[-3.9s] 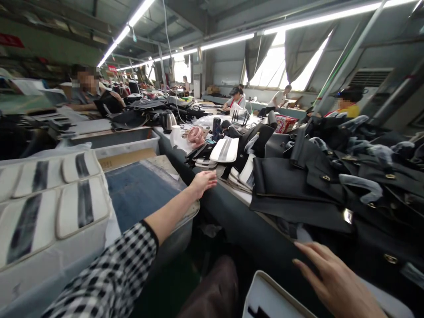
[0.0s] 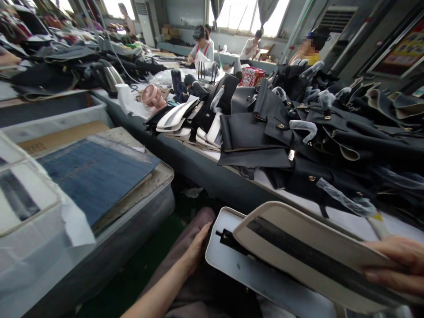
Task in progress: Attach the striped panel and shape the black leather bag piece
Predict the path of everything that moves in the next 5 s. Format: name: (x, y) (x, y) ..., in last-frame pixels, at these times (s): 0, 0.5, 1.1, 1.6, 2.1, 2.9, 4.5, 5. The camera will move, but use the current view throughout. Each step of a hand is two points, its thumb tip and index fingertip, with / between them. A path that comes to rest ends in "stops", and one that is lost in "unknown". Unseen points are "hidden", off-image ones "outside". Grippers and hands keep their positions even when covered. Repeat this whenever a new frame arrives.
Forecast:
black leather bag piece: hidden (257, 293) (232, 285) (226, 285) (220, 285) (222, 284) hidden hidden

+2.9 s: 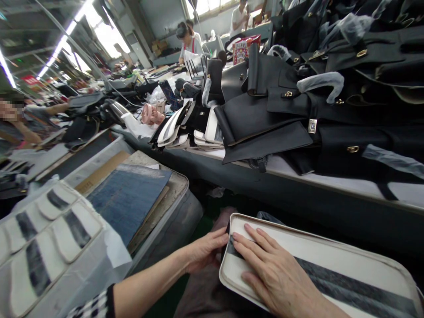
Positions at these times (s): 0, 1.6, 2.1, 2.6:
white panel with dark stripe: (315, 272) (309, 274) (311, 271) (304, 271)
left hand: (230, 235)/(238, 227) outside outside outside

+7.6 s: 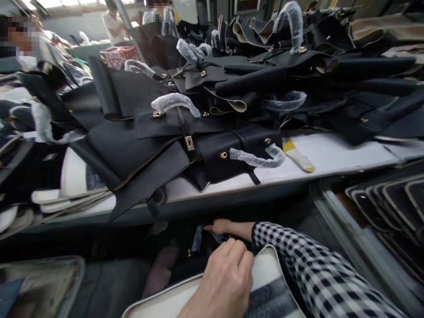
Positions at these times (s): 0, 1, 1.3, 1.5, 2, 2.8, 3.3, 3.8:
white panel with dark stripe: (219, 305) outside outside outside outside outside outside outside
black leather bag piece: (202, 265) (199, 279) (208, 282) (201, 287) outside outside outside (189, 295)
left hand: (241, 265)/(250, 271) (196, 290)/(203, 273) (196, 290)/(205, 293) (182, 295)/(196, 290) outside/(167, 297) outside/(142, 309) (148, 315)/(146, 304) outside/(152, 308)
right hand: (205, 230)/(210, 228) (215, 235)/(226, 249) (215, 260)/(214, 260) (213, 259)/(215, 260) (194, 277)/(199, 279) (144, 307)/(143, 303) outside/(152, 304) (231, 277)/(223, 264)

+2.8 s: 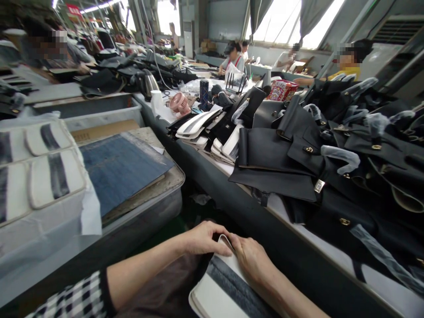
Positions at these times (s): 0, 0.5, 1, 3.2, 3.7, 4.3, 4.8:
white panel with dark stripe: (235, 292) (260, 313) outside outside outside outside outside
black leather bag piece: (202, 269) (207, 268) (263, 274) outside outside outside outside
left hand: (232, 255)/(234, 244) (244, 252)/(234, 244) (240, 256)/(234, 250) outside outside outside outside
right hand: (230, 243)/(223, 240) (240, 249)/(232, 247) (311, 309)/(289, 290) unknown

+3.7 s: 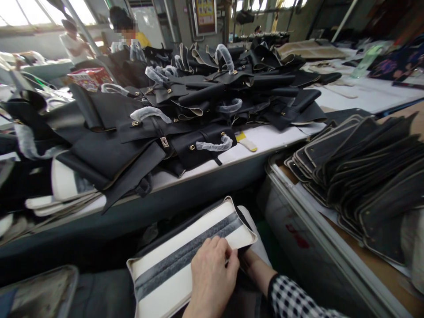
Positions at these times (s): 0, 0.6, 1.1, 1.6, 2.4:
black leather bag piece: (238, 296) (237, 312) outside (216, 315) outside
left hand: (229, 250)/(229, 261) (230, 252)/(230, 260) (226, 268)/(223, 254) (206, 277)/(207, 284) (175, 314)/outside

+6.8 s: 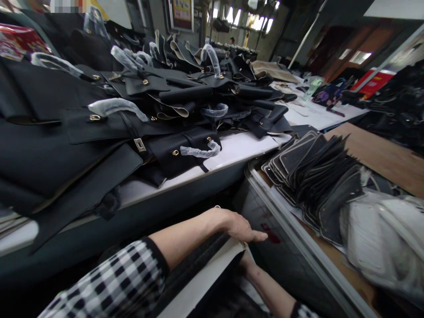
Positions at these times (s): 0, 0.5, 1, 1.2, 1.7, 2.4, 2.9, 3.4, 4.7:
white panel with dark stripe: (195, 269) (193, 271) (196, 264) (196, 262) (197, 263) (197, 261) (196, 264) (192, 271) (185, 272)
black leather bag piece: (222, 293) (228, 299) (231, 293) (231, 292) (233, 287) (228, 282) (228, 284) (222, 296) (227, 283)
yellow shaping tool: hidden (289, 259) (261, 266) (258, 269) (258, 265) (251, 265) (242, 264) (236, 266) (248, 238)
left hand: (269, 242)/(250, 248) (239, 249)/(251, 242) (237, 245)/(250, 235) (237, 245)/(250, 230) (236, 241)/(250, 234) (235, 239)/(249, 241) (234, 242)/(245, 243) (244, 241)/(232, 225) (218, 209)/(218, 211)

